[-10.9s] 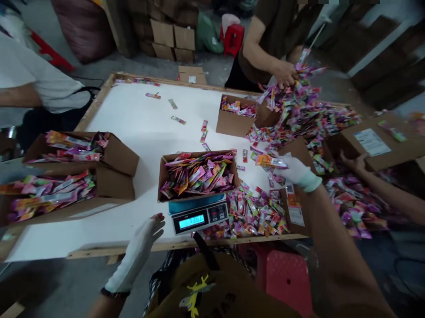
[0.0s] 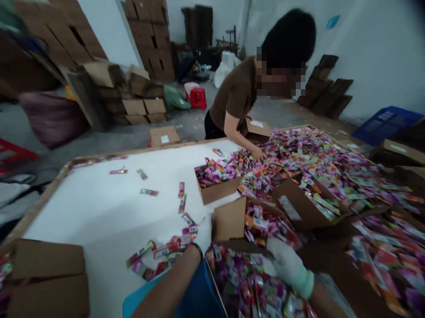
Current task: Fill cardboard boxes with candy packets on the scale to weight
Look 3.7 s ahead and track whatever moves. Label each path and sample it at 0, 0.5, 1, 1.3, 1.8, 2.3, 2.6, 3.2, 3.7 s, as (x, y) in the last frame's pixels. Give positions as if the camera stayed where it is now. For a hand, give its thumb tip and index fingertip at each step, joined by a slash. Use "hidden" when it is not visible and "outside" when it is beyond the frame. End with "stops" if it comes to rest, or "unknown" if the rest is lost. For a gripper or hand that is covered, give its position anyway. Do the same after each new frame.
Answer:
open cardboard box of candy packets: (249, 226) outside outside stops
handful of pink and purple candy packets: hidden hidden hidden hidden (280, 310) outside outside outside outside
right hand: (266, 253)/(259, 254) outside outside/(282, 285) (280, 310)/(274, 300) outside outside outside outside outside

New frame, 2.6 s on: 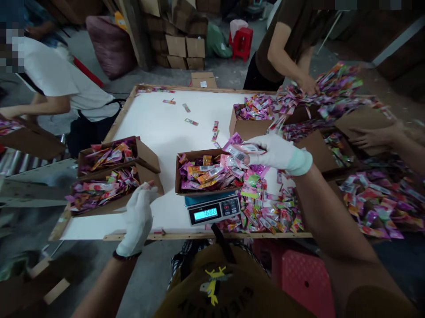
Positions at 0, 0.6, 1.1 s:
handful of pink and purple candy packets: (240, 152) (281, 157) (246, 161)
left hand: (150, 187)/(154, 183) (171, 168)/(174, 163) (231, 176)/(229, 175)
right hand: (238, 160)/(247, 159) (274, 162)/(276, 163) (241, 168)/(242, 164)

